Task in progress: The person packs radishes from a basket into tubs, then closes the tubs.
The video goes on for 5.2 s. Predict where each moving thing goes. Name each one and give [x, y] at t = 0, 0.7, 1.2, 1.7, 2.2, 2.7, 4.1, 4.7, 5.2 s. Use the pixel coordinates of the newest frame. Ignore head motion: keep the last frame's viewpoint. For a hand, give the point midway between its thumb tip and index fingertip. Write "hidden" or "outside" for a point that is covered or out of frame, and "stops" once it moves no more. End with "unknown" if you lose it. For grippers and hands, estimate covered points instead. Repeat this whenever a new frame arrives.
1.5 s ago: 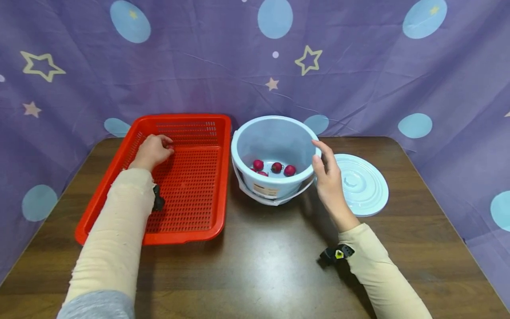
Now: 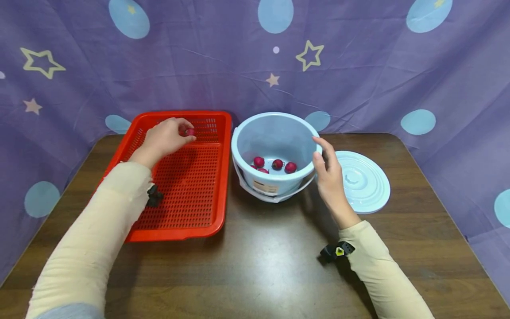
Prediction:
red radish: [190, 132] [209, 126] [226, 123] [246, 131] [259, 151] hidden hidden hidden hidden
left hand: [189, 134] [207, 128] [223, 124] [244, 133] [256, 155] [260, 157] [307, 171] [337, 202] [337, 193]
right hand: [308, 145] [308, 146] [308, 146] [308, 146] [308, 146] [308, 147] [338, 143] [359, 164] [379, 176]

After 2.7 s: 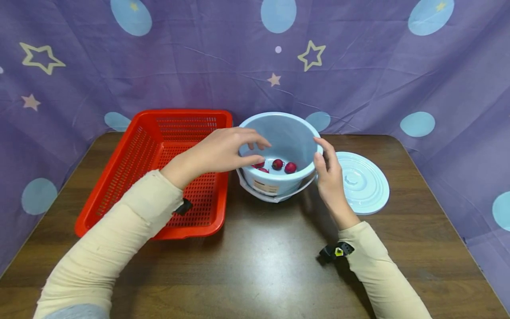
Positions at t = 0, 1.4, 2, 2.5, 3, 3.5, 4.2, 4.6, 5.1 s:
light blue round tub lid: [355, 181] [355, 181] [355, 181] [355, 181] [355, 181] [352, 178] [355, 177] [361, 178] [372, 179]
left hand: [261, 156] [310, 170] [338, 201] [337, 193] [326, 181] [323, 178] [324, 179] [323, 176] [332, 176]
right hand: [309, 146] [339, 143] [360, 165] [379, 177] [378, 178] [376, 178] [383, 174] [391, 170] [404, 172]

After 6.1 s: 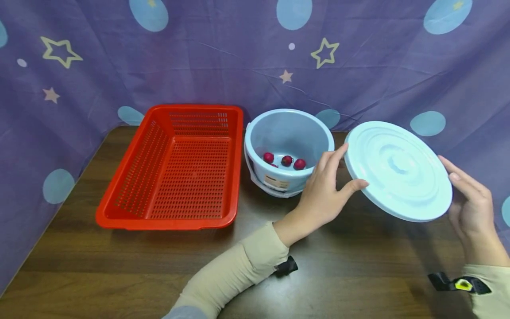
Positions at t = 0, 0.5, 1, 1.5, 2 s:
light blue round tub lid: [399, 169] [386, 161] [346, 144] [312, 128] [290, 133]
left hand: [352, 162] [331, 154] [289, 137] [253, 124] [238, 128]
right hand: [440, 166] [433, 159] [397, 143] [363, 124] [333, 132]

